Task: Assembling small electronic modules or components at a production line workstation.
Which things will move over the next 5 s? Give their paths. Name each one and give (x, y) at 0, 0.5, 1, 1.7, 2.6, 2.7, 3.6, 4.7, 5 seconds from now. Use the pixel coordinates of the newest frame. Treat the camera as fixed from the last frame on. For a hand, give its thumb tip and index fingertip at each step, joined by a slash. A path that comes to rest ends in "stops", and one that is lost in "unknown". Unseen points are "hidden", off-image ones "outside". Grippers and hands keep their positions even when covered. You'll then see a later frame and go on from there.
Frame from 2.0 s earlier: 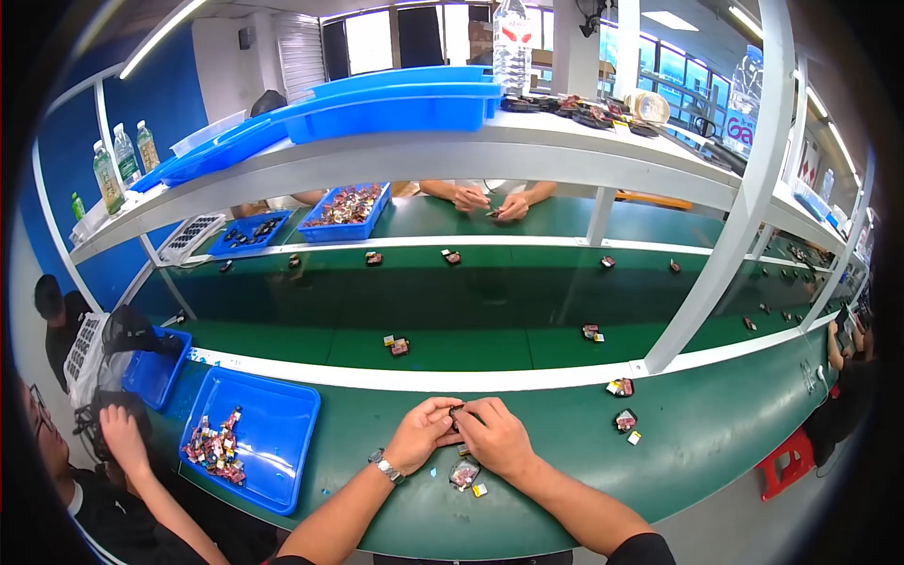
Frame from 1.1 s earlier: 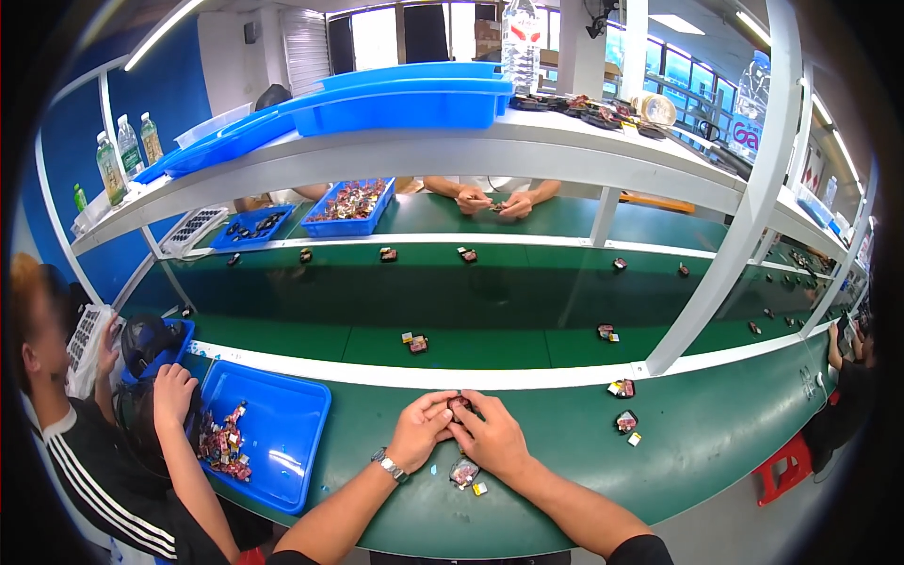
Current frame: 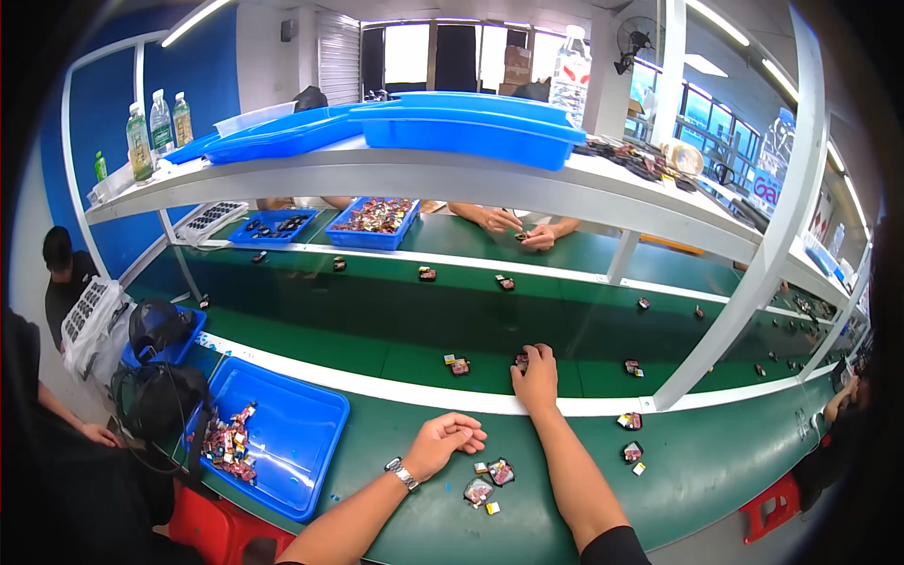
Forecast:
small black electronic module: (521, 362) (624, 367) stops
small black electronic module: (459, 366) (466, 378) (508, 437) (495, 434) (501, 440) (501, 440) (494, 437) (480, 434) (478, 434)
left hand: (468, 431)/(478, 427) (451, 417)/(458, 414) (459, 423)/(478, 431) (465, 434)/(473, 422) (469, 439)/(477, 427) (467, 438)/(475, 427) (464, 437)/(473, 425) stops
right hand: (513, 369)/(526, 349) (461, 388)/(477, 364) (488, 458)/(488, 421) (486, 446)/(483, 433) (482, 448)/(482, 442) (482, 448)/(482, 442) (474, 448)/(473, 438) (480, 442)/(476, 431) (480, 443)/(479, 435)

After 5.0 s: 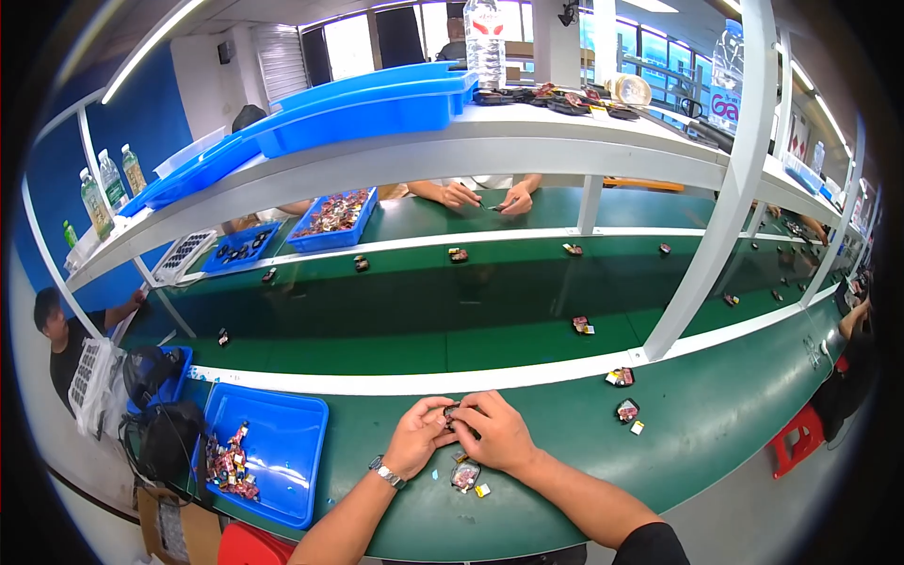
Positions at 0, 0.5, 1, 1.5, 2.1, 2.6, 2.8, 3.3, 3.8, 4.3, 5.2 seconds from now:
small black electronic module: (453, 417) (456, 418) (454, 411) (483, 407) (482, 409) (513, 325) (521, 323) stops
small black electronic module: (479, 451) (479, 451) (479, 451) (479, 451) (479, 451) (479, 451) (479, 451) (486, 438) (457, 427) stops
right hand: (461, 424)/(457, 417) (459, 423)/(457, 414) (453, 427)/(454, 407) (500, 392)/(471, 398) (496, 394)/(468, 400) (503, 331)/(511, 306) (481, 396)/(493, 375) (492, 448)/(495, 420) (473, 436)/(458, 394) (473, 429)/(464, 416) (469, 430)/(467, 423)

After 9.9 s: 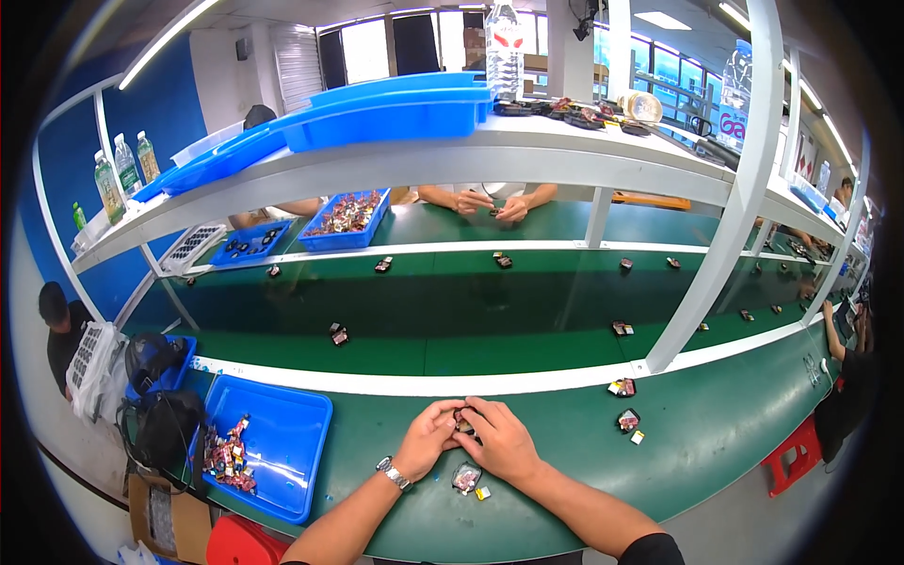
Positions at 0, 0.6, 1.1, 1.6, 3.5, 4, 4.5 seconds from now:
small black electronic module: (463, 418) (587, 338) stops
small black electronic module: (466, 477) (466, 477) (470, 471) (472, 445) (488, 438) (492, 431) (493, 432)
left hand: (453, 420)/(463, 406) (437, 406)/(442, 396) (447, 412)/(455, 404) (465, 432)/(477, 423) (475, 444)/(487, 423) (476, 437)/(486, 418) (482, 431)/(491, 417)
right hand: (463, 432)/(465, 415) (476, 411)/(483, 383) (474, 484)/(458, 452) (483, 458)/(468, 425) (486, 453)/(484, 443) (487, 441)/(483, 433) (491, 442)/(489, 432)

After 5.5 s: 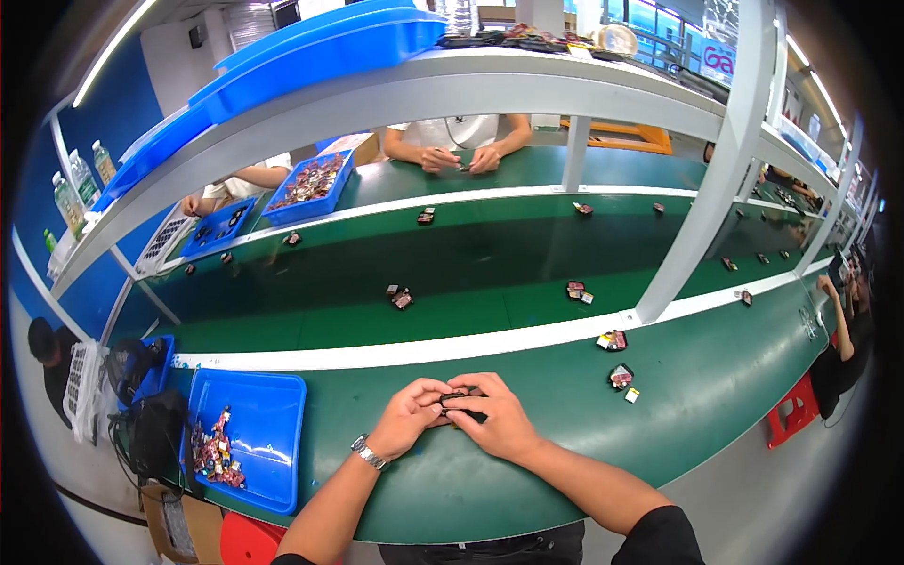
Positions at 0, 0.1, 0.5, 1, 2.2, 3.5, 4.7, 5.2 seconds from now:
small black electronic module: (455, 403) (458, 401) (443, 401) (443, 405) (444, 394) (439, 400) (444, 392) (437, 307)
left hand: (438, 408)/(448, 390) (442, 406)/(447, 388) (423, 406)/(425, 389) (423, 409)/(428, 394) (434, 397)/(441, 379) (429, 402)/(437, 386) (430, 397)/(436, 381) (419, 387)/(420, 371)
right hand: (453, 415)/(447, 404) (453, 413)/(449, 402) (435, 420)/(429, 401) (445, 420)/(440, 408) (452, 405)/(452, 393) (450, 407)/(449, 402) (449, 407)/(445, 391) (430, 319)/(435, 306)

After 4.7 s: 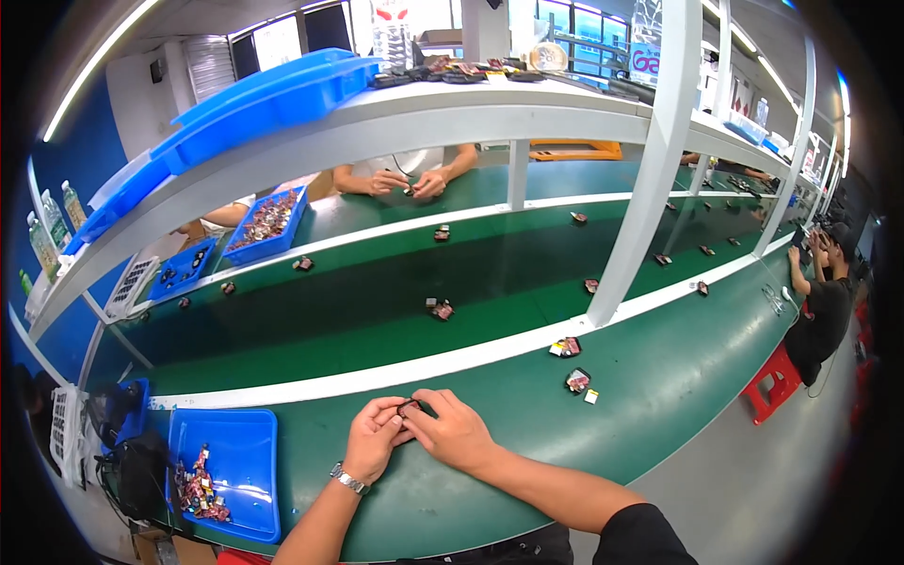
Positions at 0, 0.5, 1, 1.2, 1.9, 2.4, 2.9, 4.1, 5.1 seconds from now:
small black electronic module: (410, 411) (397, 332) (421, 327) stops
small black electronic module: (442, 311) (442, 311) (442, 311) (460, 307) (434, 438) (424, 417) (428, 425) (420, 418) (419, 419)
left hand: (398, 417)/(402, 402) (387, 409)/(386, 394) (392, 415)/(398, 409) (391, 415)/(398, 408) (399, 423)/(414, 419) (406, 423)/(412, 404) (394, 429)/(400, 414) (409, 432)/(416, 414) (404, 429)/(410, 413)
right hand: (416, 425)/(411, 410) (392, 344)/(395, 331) (460, 328)/(479, 300) (459, 318)/(480, 292) (433, 449)/(409, 407) (436, 433)/(426, 416) (417, 446)/(415, 432) (425, 436)/(420, 428) (424, 437)/(417, 427)

